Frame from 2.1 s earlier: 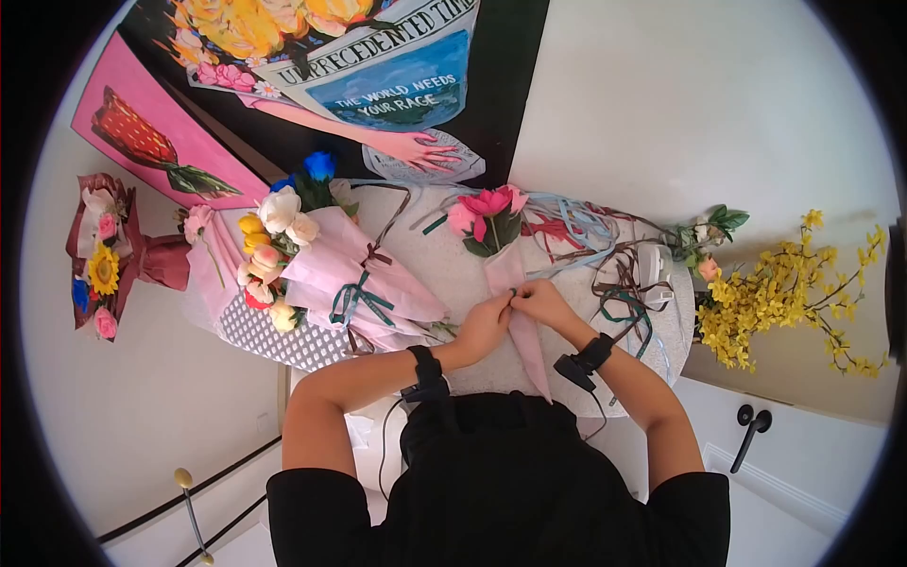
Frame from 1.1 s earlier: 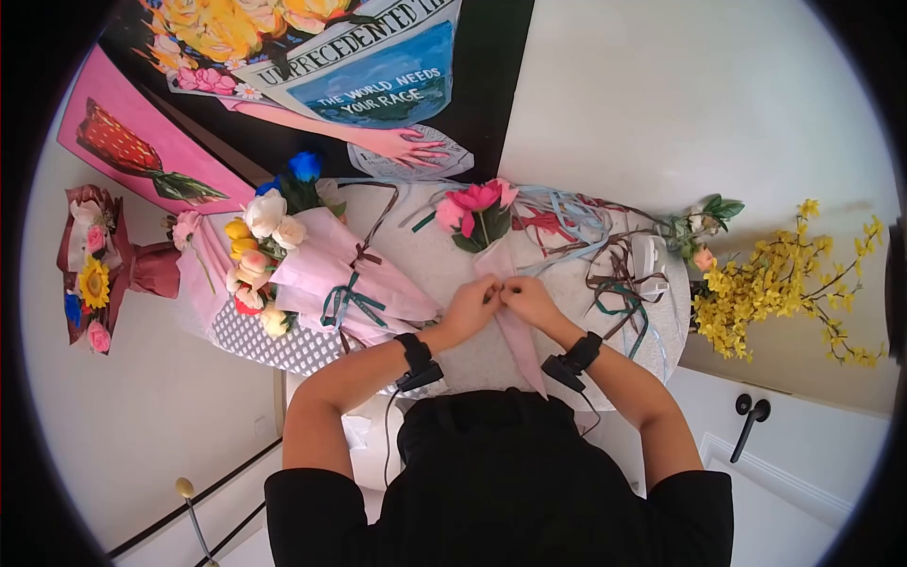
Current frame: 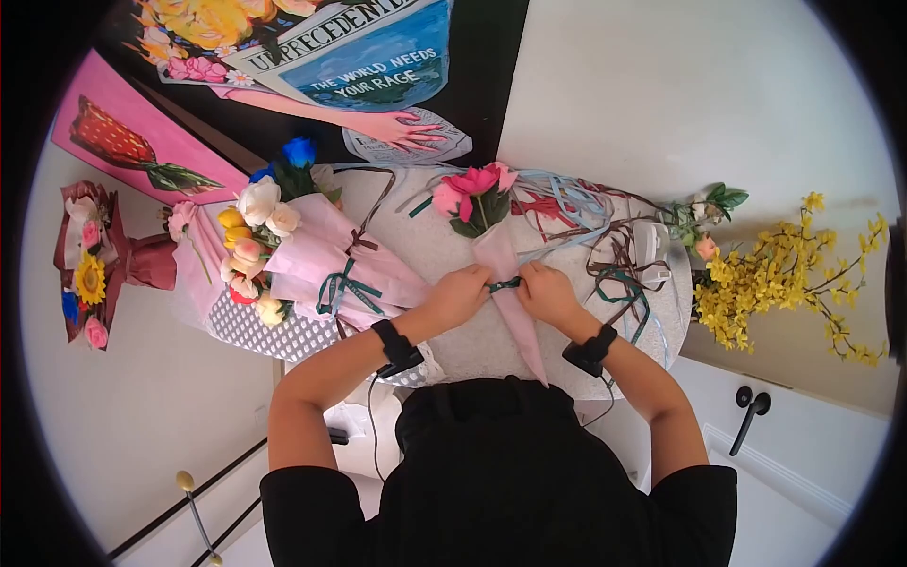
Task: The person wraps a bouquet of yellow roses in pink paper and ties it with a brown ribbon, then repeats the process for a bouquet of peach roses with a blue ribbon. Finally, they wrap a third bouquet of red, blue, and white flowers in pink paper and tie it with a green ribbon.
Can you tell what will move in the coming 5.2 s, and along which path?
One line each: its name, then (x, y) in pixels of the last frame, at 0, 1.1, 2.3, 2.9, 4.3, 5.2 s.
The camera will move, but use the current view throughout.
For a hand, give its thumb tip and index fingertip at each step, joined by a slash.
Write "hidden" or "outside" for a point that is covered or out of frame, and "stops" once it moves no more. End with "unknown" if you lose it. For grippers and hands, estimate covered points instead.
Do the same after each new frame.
bunch of pink flowers: (475, 196) (444, 160) (284, 202) (250, 209) (309, 191) (309, 191)
pink wrapping paper: (507, 295) (497, 275) (436, 261) (395, 244) (397, 255) (397, 255)
dark green ribbon: (505, 285) (487, 282) (430, 258) (399, 253) (380, 265) (380, 265)
left hand: (486, 290)/(488, 279) (478, 229)/(481, 218) (355, 208)/(365, 199) (314, 203)/(321, 190) (203, 219)/(220, 241) (220, 232)/(223, 228)
right hand: (522, 285)/(524, 278) (514, 256)/(511, 255) (531, 310)/(541, 333) (481, 284)/(483, 226) (404, 239)/(400, 225) (391, 247)/(385, 239)

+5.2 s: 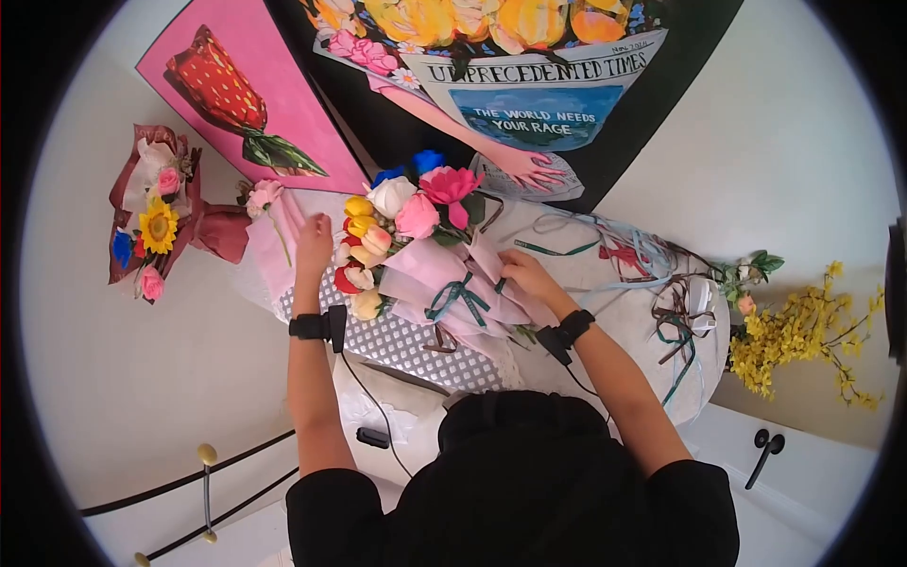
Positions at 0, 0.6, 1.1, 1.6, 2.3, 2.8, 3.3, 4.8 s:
bunch of pink flowers: (442, 201) (437, 198) (412, 236) (409, 244) (412, 256) (424, 251) (420, 246) (549, 245)
pink wrapping paper: (499, 275) (525, 255) (563, 268) (589, 285) (562, 287) (573, 291) (558, 272) (625, 291)
dark green ribbon: (502, 282) (551, 267) (607, 285) (613, 266) (583, 302) (615, 329) (700, 313) (690, 327)
left hand: (332, 218)/(332, 215) (528, 259)/(545, 241) (572, 267)/(581, 257) (555, 265)/(556, 260) (552, 294)/(552, 286) (550, 288)/(561, 279) (528, 265)/(531, 258) (615, 293)/(623, 287)
right hand: (500, 268)/(492, 260) (563, 276)/(566, 262) (626, 295)/(621, 276) (664, 253)/(668, 248) (600, 307)/(597, 293) (645, 327)/(645, 329) (718, 282)/(718, 288) (635, 331)/(634, 306)

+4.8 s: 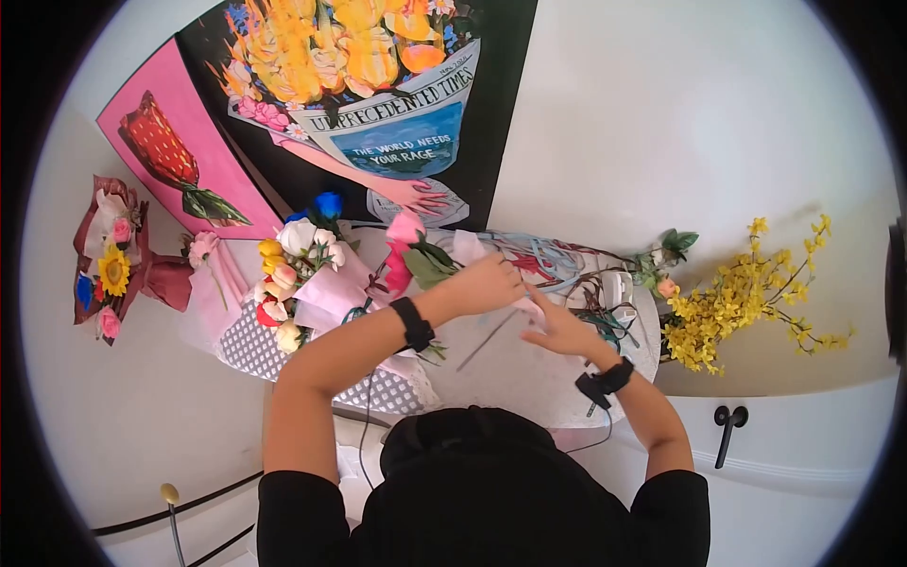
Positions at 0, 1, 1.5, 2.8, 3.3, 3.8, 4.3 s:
bunch of pink flowers: (414, 255) (367, 228) (443, 244) stops
pink wrapping paper: (517, 293) (593, 270) (557, 290) (564, 322) stops
bunch of white and yellow flowers: (295, 248) (295, 248) (295, 248) (299, 215) (300, 230) stops
pink wrapping paper: (337, 295) (337, 295) (337, 295) (403, 268) (403, 270) (394, 272) (402, 266)
dark green ribbon: (360, 312) (360, 312) hidden (414, 268) (409, 270) (415, 271) (508, 264)
left hand: (504, 296)/(511, 289) (420, 256)/(422, 255) (421, 296)/(435, 280) (384, 261)/(413, 254) (386, 267)/(412, 254) (380, 269)/(407, 260) (370, 261)/(392, 256)
right hand: (528, 328)/(525, 305) (629, 303)/(623, 282) (563, 300)/(569, 255) (480, 263)/(478, 258) (500, 261)/(502, 251) (487, 289)/(483, 285) (577, 199)/(593, 196)

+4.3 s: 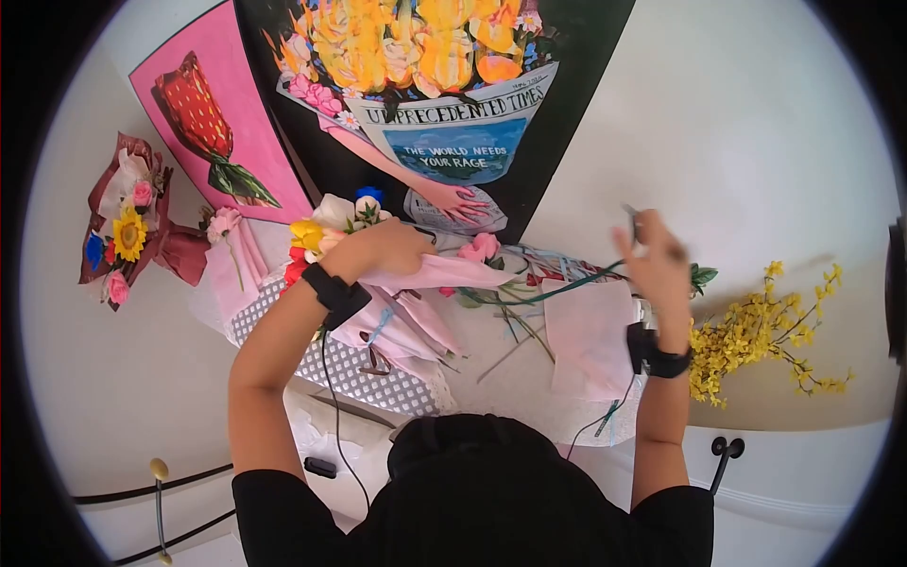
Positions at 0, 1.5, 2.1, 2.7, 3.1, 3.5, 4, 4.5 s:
bunch of white and yellow flowers: (333, 224) (367, 209) (449, 234) (475, 258) (461, 261) (451, 256) (429, 216) (450, 238)
pink wrapping paper: (442, 271) (468, 281) (522, 313) (525, 306) (507, 312) (556, 327) (609, 292) (586, 289)
dark green ribbon: (567, 285) (668, 310) (629, 355) (630, 332) stops
left hand: (410, 262)/(431, 259) (434, 273)/(450, 270) (492, 301)/(498, 302) (487, 319)/(531, 289) (472, 307)/(517, 282) (473, 285)/(486, 276) (448, 249)/(455, 243) (469, 266)/(486, 251)
right hand: (626, 230)/(639, 228) (738, 262)/(731, 278) (631, 307)/(637, 305) (546, 328)/(546, 303) (533, 346)/(533, 323) (588, 354)/(582, 325) (620, 331)/(629, 303) (598, 323)/(624, 285)

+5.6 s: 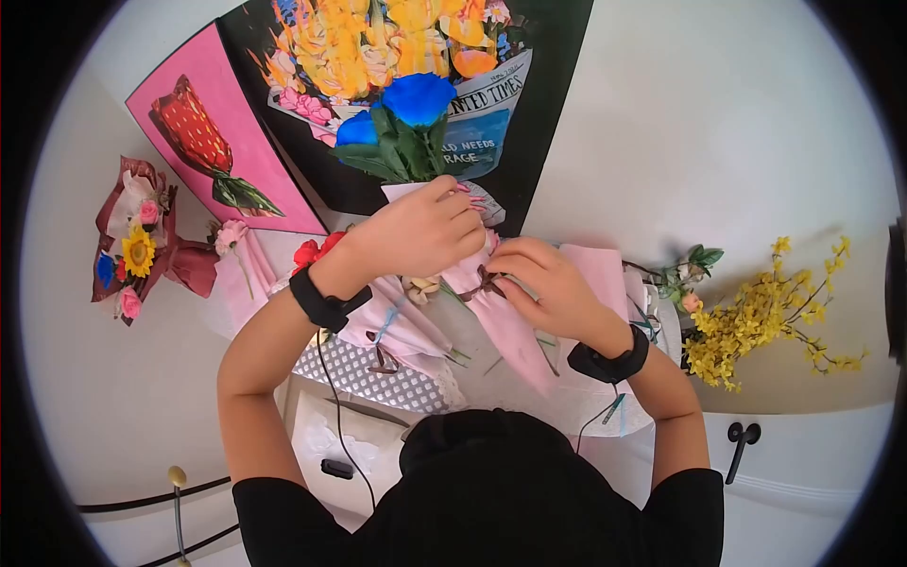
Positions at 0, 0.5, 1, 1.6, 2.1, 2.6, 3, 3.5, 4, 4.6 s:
bunch of blue roses: (401, 125) (403, 129) (370, 143) (363, 150) (393, 212) (388, 202) (450, 239) (473, 221) stops
pink wrapping paper: (489, 298) (489, 285) (476, 275) (478, 262) (503, 265) (613, 266) (579, 294) stops
brown ribbon: (483, 283) (492, 278) (530, 277) (498, 381) stops
bunch of red roses: (317, 254) (317, 254) (317, 254) (317, 254) (317, 254) (317, 254) (317, 254) (320, 260) (339, 236) (364, 207)
pale pink wrapping paper: (393, 315) (393, 315) (393, 315) (393, 315) (393, 315) (393, 315) (393, 315) (385, 316) (415, 307) (462, 272)
light blue ribbon: (388, 318) (388, 318) (388, 318) (388, 318) (388, 318) (388, 318) (388, 318) (388, 318) (407, 300) (489, 277)
left hand: (456, 245)/(464, 231) (467, 245)/(472, 234) (440, 239)/(444, 230) (437, 231)/(447, 219) (463, 238)/(503, 217) (448, 246)/(464, 239) (484, 289)/(502, 281) (356, 307)/(370, 298) (380, 287)/(392, 283) (467, 252)/(462, 245)
right hand: (503, 285)/(494, 270) (512, 284)/(509, 270) (593, 261)/(591, 256) (548, 286)/(539, 251) (558, 303)/(551, 268) (635, 306)/(638, 279) (521, 378)/(515, 369) (530, 383)/(517, 372) (483, 328)/(479, 302) (513, 275)/(495, 251)

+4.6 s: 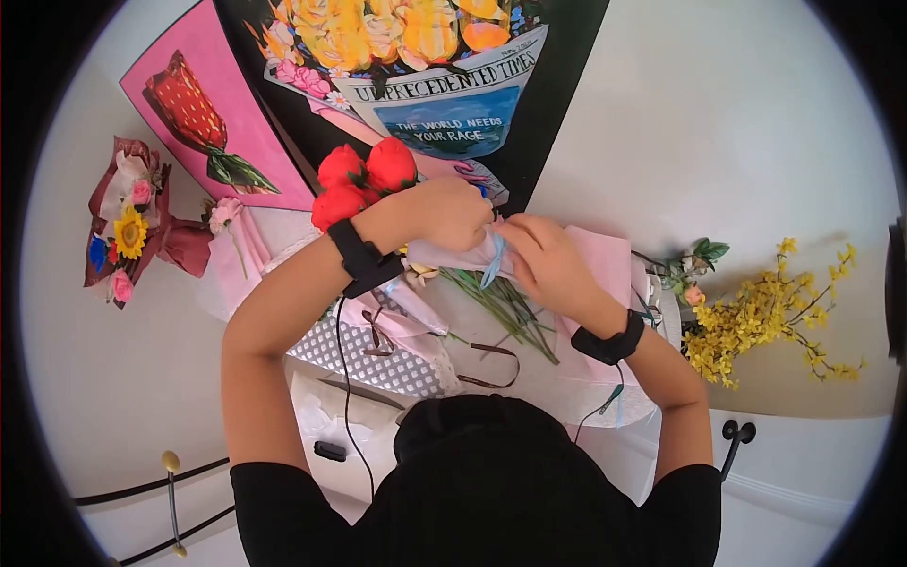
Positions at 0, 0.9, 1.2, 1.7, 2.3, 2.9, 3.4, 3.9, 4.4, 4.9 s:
bunch of red roses: (361, 180) (365, 178) (358, 181) (334, 186) (354, 185) (354, 193) (383, 187) (430, 197) (439, 203) (431, 201)
pale pink wrapping paper: (468, 255) (472, 250) (471, 250) (459, 246) (475, 257) (475, 258) (507, 263) (530, 278) (516, 276) (525, 279)
light blue ribbon: (493, 261) (513, 273) (508, 261) (510, 243) (502, 280) (657, 276) (656, 291) hidden hidden hidden
left hand: (469, 233)/(465, 226) (469, 237)/(463, 231) (464, 237)/(457, 229) (437, 230)/(432, 221) (447, 242)/(447, 235) (426, 243)/(419, 238) (457, 244)/(451, 236) (503, 274)/(520, 248) (481, 236)/(524, 217) (480, 238)/(527, 221)
right hand: (517, 259)/(500, 233) (535, 280)/(524, 275) (542, 279)/(529, 263) (586, 233)/(582, 219) (525, 277)/(516, 272) (729, 249)/(725, 270) (652, 272)/(654, 261) (531, 297)/(524, 262) (543, 309)/(532, 278) (558, 316)/(557, 287)

